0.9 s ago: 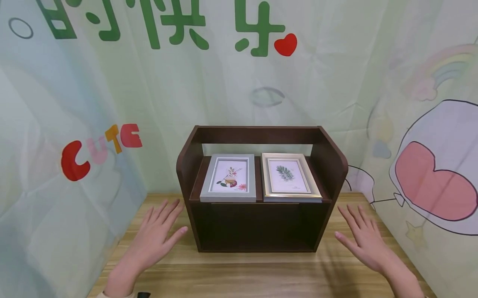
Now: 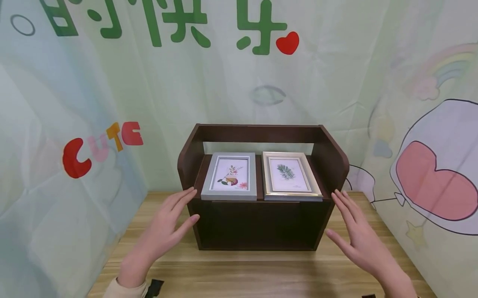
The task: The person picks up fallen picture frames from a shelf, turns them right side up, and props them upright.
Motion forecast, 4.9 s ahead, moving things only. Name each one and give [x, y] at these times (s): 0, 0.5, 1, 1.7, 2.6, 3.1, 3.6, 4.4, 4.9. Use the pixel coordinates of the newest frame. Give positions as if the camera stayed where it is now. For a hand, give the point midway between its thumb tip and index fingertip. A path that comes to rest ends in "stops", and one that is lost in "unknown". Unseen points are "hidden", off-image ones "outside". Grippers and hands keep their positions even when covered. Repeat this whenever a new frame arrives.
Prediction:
gray picture frame with floral print: [231, 175] [231, 175] [231, 175] [231, 175] [232, 174] [232, 173] [233, 170] [232, 165] [232, 161]
left hand: [189, 203] [200, 194] [204, 183] [206, 174] [204, 172] [202, 172] [202, 172] [201, 171] [201, 167]
right hand: [318, 212] [296, 198] [272, 184] [251, 171] [240, 173] [244, 169] stops

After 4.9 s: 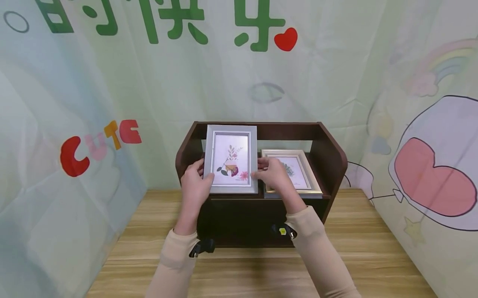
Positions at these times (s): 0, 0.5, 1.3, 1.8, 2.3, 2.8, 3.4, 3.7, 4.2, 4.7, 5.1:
gray picture frame with floral print: [231, 159] [232, 157] [233, 157] [233, 156] [233, 155] [233, 152] [234, 152] [234, 151] [232, 149] [229, 147] [228, 146]
left hand: [200, 165] [201, 163] [202, 164] [203, 164] [202, 163] [203, 160] [204, 161] [204, 162] [205, 164] [208, 168] [211, 169]
right hand: [244, 167] [245, 166] [248, 165] [248, 164] [248, 162] [248, 160] [248, 157] [250, 154] [254, 150] [254, 142] [249, 137]

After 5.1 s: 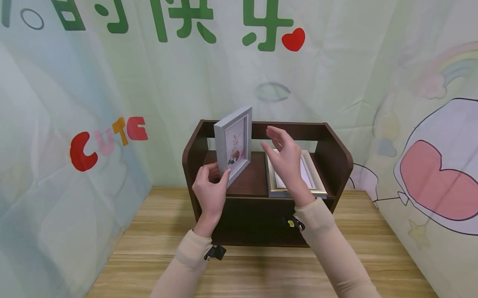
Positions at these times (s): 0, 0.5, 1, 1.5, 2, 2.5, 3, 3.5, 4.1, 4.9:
left hand: [217, 167] [220, 168] [224, 168] [228, 169] [234, 172] [235, 175] [234, 176] [228, 175] [226, 175] [210, 174]
right hand: [256, 136] [243, 129] [230, 124] [224, 128] stops

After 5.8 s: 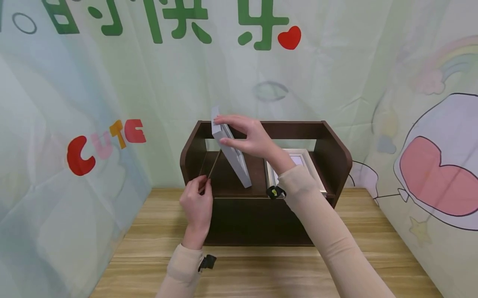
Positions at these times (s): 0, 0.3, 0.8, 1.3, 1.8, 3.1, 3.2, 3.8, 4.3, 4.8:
left hand: [200, 178] [200, 178] [201, 178] [207, 167] [218, 158] [222, 161] [220, 162] [211, 160] [205, 156] [203, 159]
right hand: [212, 133] [211, 133] [212, 133] [217, 126] [220, 126] [225, 134] [226, 135] [234, 136] [239, 139] [244, 144]

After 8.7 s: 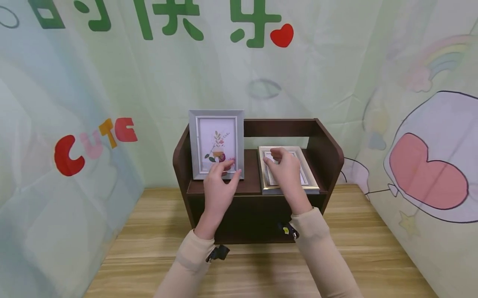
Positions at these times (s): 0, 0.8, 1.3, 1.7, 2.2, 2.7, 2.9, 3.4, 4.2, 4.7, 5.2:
gold picture frame with leaf print: [287, 169] [287, 169] [287, 169] [285, 168] [284, 166] [284, 163] [284, 162] [282, 157] [282, 151] stops
left hand: [229, 166] [254, 175] [257, 175] [257, 174] [254, 173] [252, 171] [252, 170] [250, 167] [248, 163] [248, 160] [248, 158]
right hand: [258, 154] [291, 161] [291, 168] [294, 172] [294, 166] [299, 161] [299, 160] [298, 158] [296, 155] stops

